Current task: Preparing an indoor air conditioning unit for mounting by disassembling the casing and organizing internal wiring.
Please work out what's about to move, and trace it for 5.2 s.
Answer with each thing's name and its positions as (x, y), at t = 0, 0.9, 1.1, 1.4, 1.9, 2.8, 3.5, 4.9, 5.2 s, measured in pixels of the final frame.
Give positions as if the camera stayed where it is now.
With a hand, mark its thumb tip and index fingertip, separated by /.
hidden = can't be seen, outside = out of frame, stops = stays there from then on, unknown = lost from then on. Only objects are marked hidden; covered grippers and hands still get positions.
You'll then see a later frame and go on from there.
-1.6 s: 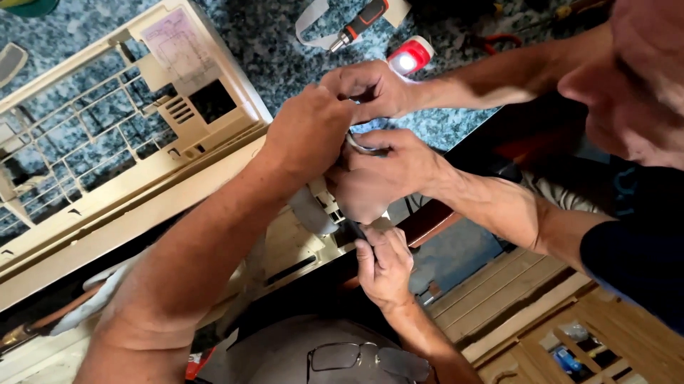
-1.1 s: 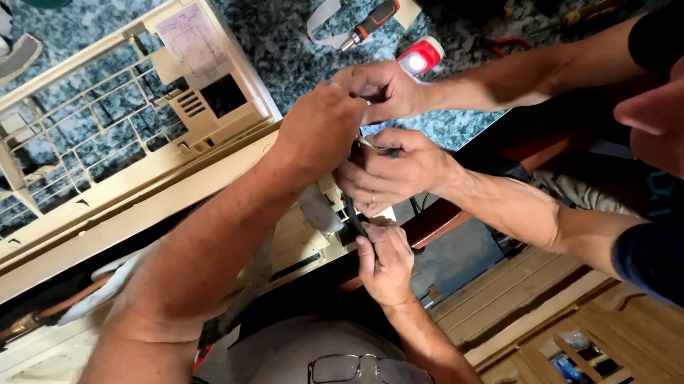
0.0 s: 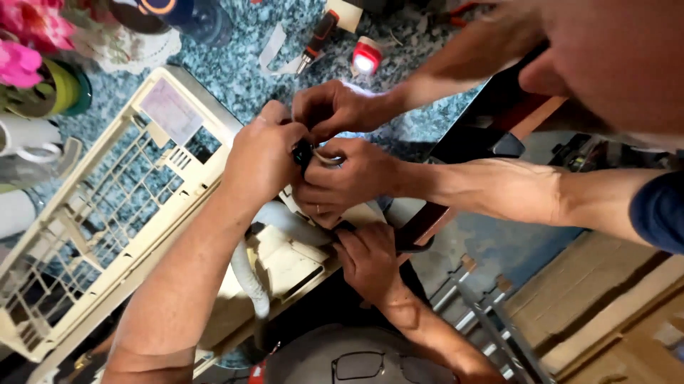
black power cable: (344, 228) (346, 226) (347, 227) (348, 228) (336, 226) (374, 237) (367, 264) (494, 286) outside
left hand: (297, 153)/(304, 141) (292, 157)/(311, 138) (301, 156)/(315, 137) (305, 157)/(316, 140) (308, 146)/(323, 140) (271, 168)/(262, 144) (263, 184)/(261, 172) outside outside
right hand: (335, 243)/(336, 228) (343, 246)/(340, 233) (343, 245)/(340, 234) (340, 246)/(337, 235) (329, 246)/(329, 233) (388, 259)/(395, 247) (401, 299)/(391, 276) (541, 361)/(515, 349) outside

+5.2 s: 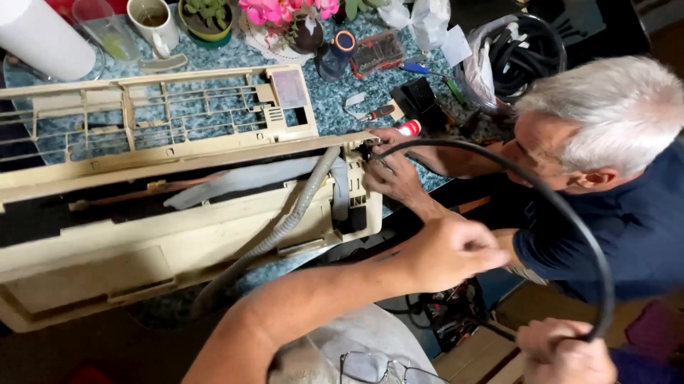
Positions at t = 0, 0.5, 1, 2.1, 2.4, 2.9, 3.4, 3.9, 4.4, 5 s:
black power cable: (582, 229) (599, 181) (610, 209) (543, 143) (519, 132) (513, 126) (516, 120) (523, 118) stops
left hand: (504, 254)/(495, 263) (306, 146)/(289, 141) (308, 163)/(285, 162) (310, 163)/(287, 160) stops
right hand: (545, 345)/(543, 353) (571, 341)/(588, 361) (600, 332)/(567, 354) (591, 326)/(579, 343) (587, 324)/(588, 358) (587, 316)/(588, 353) (571, 309)/(580, 336) (586, 312)/(582, 317) (591, 313)/(580, 317) (584, 317)/(578, 321)

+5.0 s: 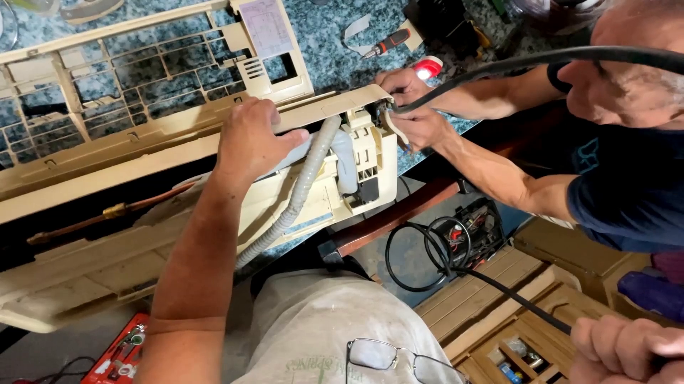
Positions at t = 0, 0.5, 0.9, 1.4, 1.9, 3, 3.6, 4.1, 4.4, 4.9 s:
black power cable: (609, 53) (612, 51) (603, 49) (589, 52) (596, 59) outside (655, 242) (669, 232) (664, 232) (678, 210)
left hand: (303, 132)/(276, 130) (302, 129)/(274, 129) (303, 131)/(273, 131) (302, 133)/(272, 133) (305, 134)/(278, 133) (309, 138)/(308, 108) (315, 135)/(314, 113) (350, 130)/(385, 106) (364, 121)/(384, 112) (374, 122)/(380, 115)
right hand: (662, 354)/(652, 358) (665, 348)/(653, 364) (669, 325)/(647, 369) (661, 328)/(643, 357) (659, 337)/(636, 341) (669, 339)/(643, 360) (653, 345)/(596, 317) (663, 358)/(609, 332) (652, 347)/(608, 331) (671, 347)/(610, 324)

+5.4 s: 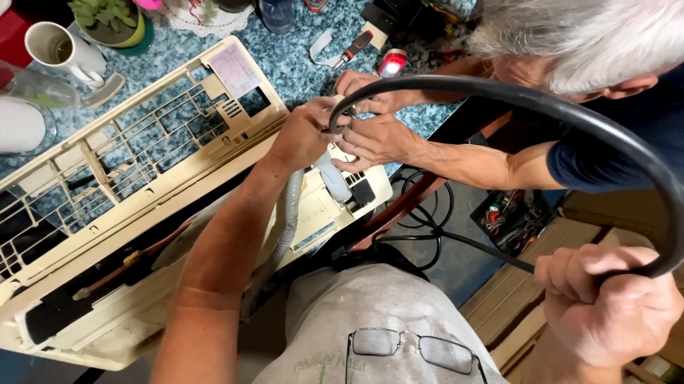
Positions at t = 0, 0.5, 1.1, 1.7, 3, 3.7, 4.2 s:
black power cable: (618, 134) (612, 126) (614, 126) (611, 124) (615, 117) (589, 150) (570, 146)
left hand: (337, 133)/(350, 125) (337, 135)/(350, 124) (332, 133)/(346, 126) (332, 135)/(343, 125) (334, 137)/(343, 134) (334, 118)/(326, 123) (342, 117)/(344, 91)
right hand: (633, 286)/(590, 269) (630, 286)/(590, 269) (631, 287)/(590, 265) (628, 273)/(591, 258) (630, 263)/(588, 259) (597, 252)/(592, 264) (586, 252)/(615, 284)

